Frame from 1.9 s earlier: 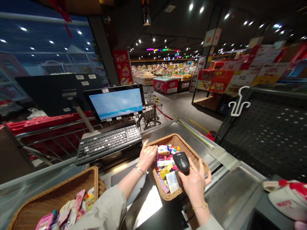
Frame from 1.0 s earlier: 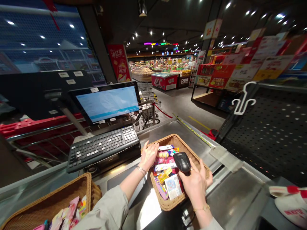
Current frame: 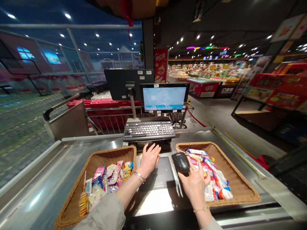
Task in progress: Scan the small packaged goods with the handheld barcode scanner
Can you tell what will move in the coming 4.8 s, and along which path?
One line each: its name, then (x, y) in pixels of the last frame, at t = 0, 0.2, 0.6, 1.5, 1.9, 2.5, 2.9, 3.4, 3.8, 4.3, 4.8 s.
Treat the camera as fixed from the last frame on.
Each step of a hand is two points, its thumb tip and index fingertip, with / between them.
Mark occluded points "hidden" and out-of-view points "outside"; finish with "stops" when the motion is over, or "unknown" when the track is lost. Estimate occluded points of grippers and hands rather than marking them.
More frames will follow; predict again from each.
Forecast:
black handheld barcode scanner: (181, 162) (172, 163) (158, 165) (152, 164) (155, 164) (156, 164) (153, 165) (152, 166) (154, 167) (152, 168) (152, 168)
yellow-orange candy packet: hidden hidden hidden hidden hidden hidden (119, 173) (116, 179) (117, 177) (118, 167) (124, 158)
left hand: (159, 155)/(162, 149) (151, 159)/(153, 151) (133, 165)/(135, 157) (125, 172)/(124, 168) (133, 169)/(125, 167) (131, 176)/(124, 168) (121, 180)/(119, 167) (112, 186)/(114, 174) (113, 184)/(116, 174) (113, 173)/(116, 161) (119, 167)/(121, 153)
right hand: (181, 169)/(183, 164) (172, 170)/(174, 167) (158, 172)/(160, 168) (151, 172)/(153, 170) (155, 172)/(157, 170) (156, 171)/(158, 169) (153, 173)/(155, 170) (153, 174)/(155, 172) (155, 175)/(156, 171) (153, 176)/(154, 173) (154, 177)/(154, 174)

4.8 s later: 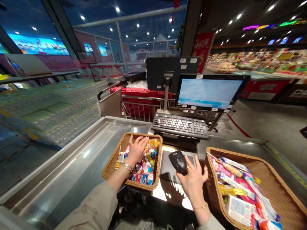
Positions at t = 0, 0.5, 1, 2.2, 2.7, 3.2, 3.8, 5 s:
black handheld barcode scanner: (178, 161) (178, 161) (173, 161) (173, 162) (179, 162) (199, 166) (234, 181) (296, 215)
yellow-orange candy packet: (153, 143) (161, 144) (165, 145) (166, 145) (172, 145) (185, 147) (213, 158) (242, 177)
left hand: (147, 149)/(150, 138) (156, 150)/(158, 139) (160, 151)/(162, 140) (162, 150)/(163, 140) (167, 150)/(168, 140) (181, 152)/(184, 141) (207, 158)/(213, 150) (237, 173)/(250, 170)
right hand: (180, 170)/(180, 167) (181, 171)/(180, 169) (178, 171)/(176, 168) (177, 171)/(176, 169) (184, 173)/(181, 168) (202, 177)/(200, 171) (231, 188)/(236, 185) (291, 220)/(292, 222)

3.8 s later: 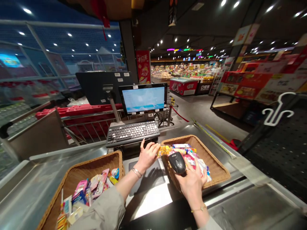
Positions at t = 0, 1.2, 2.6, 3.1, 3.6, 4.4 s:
black handheld barcode scanner: (177, 162) (208, 164) (162, 158) (144, 164) (140, 164) (141, 165)
yellow-orange candy packet: (166, 151) (187, 155) (202, 168) stops
left hand: (159, 154)/(161, 145) (181, 155)/(186, 148) (135, 165)/(131, 152) (103, 180)/(102, 171) (108, 182)/(103, 182) (108, 177)/(102, 177)
right hand: (176, 169)/(179, 165) (206, 169)/(208, 170) (162, 164)/(165, 160) (144, 171)/(147, 167) (140, 172)/(143, 169) (142, 172)/(144, 170)

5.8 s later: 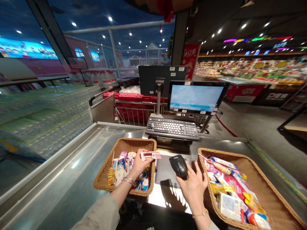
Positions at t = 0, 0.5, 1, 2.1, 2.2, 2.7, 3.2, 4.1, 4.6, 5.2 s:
black handheld barcode scanner: (178, 165) (178, 167) (178, 166) (178, 165) (177, 166) (175, 166) (173, 167) (172, 167) (178, 167) (200, 172)
slim pink snack box: (151, 155) (150, 158) (151, 159) (152, 158) (153, 158) (159, 155) (164, 152) (164, 152) (169, 151) (190, 152)
left hand: (152, 159)/(147, 153) (149, 162)/(144, 155) (149, 163)/(144, 154) (146, 163)/(147, 155) (146, 162)/(148, 155) (153, 160)/(155, 152) (158, 157)/(160, 149) (160, 157)/(159, 148) (164, 156)/(163, 148) (182, 156)/(183, 147)
right hand: (180, 174)/(180, 169) (180, 176)/(180, 170) (179, 176)/(180, 170) (179, 175)/(180, 170) (179, 175)/(179, 171) (178, 176)/(177, 173) (176, 176)/(175, 173) (176, 177)/(174, 173) (182, 177)/(180, 172) (202, 183)/(202, 179)

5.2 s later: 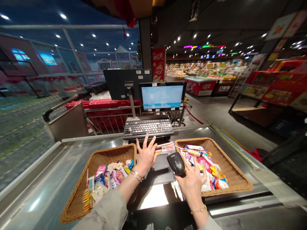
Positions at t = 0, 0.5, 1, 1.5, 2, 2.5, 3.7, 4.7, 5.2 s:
black handheld barcode scanner: (176, 163) (193, 164) (210, 166) (223, 168) (228, 167) (217, 163) (162, 159) (155, 161) (158, 162)
slim pink snack box: (165, 148) (179, 148) (189, 152) (199, 156) (204, 159) (198, 158) (191, 161) stops
left hand: (159, 153)/(159, 145) (173, 152)/(172, 144) (183, 154)/(183, 147) (192, 158)/(192, 150) (200, 160)/(199, 152) (193, 156)/(192, 148) (130, 165)/(127, 156) (131, 186)/(129, 178) (132, 186)/(129, 180)
right hand: (178, 171)/(178, 168) (192, 170)/(195, 169) (209, 172)/(212, 168) (220, 171)/(223, 171) (224, 170)/(229, 169) (215, 168)/(219, 166) (162, 165)/(165, 161) (155, 168)/(158, 166) (157, 169)/(160, 165)

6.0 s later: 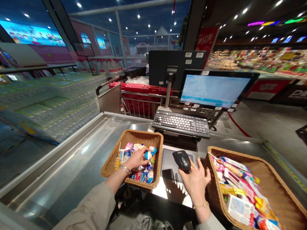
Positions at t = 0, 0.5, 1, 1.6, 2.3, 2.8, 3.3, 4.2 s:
blue and white chocolate egg: (148, 155) (143, 156) (141, 156) (142, 151) (157, 144) (165, 145) (167, 145) (169, 146)
left hand: (147, 160)/(149, 151) (143, 161)/(143, 153) (140, 163)/(138, 153) (137, 155)/(140, 147) (152, 149)/(153, 140) (160, 151)/(161, 142) (162, 150)/(163, 141) (164, 151)/(165, 141)
right hand: (181, 168)/(183, 165) (182, 169)/(184, 167) (182, 169)/(185, 167) (181, 166)/(183, 164) (184, 168)/(184, 164) (183, 172)/(182, 169) (185, 172)/(183, 168) (186, 174)/(183, 168)

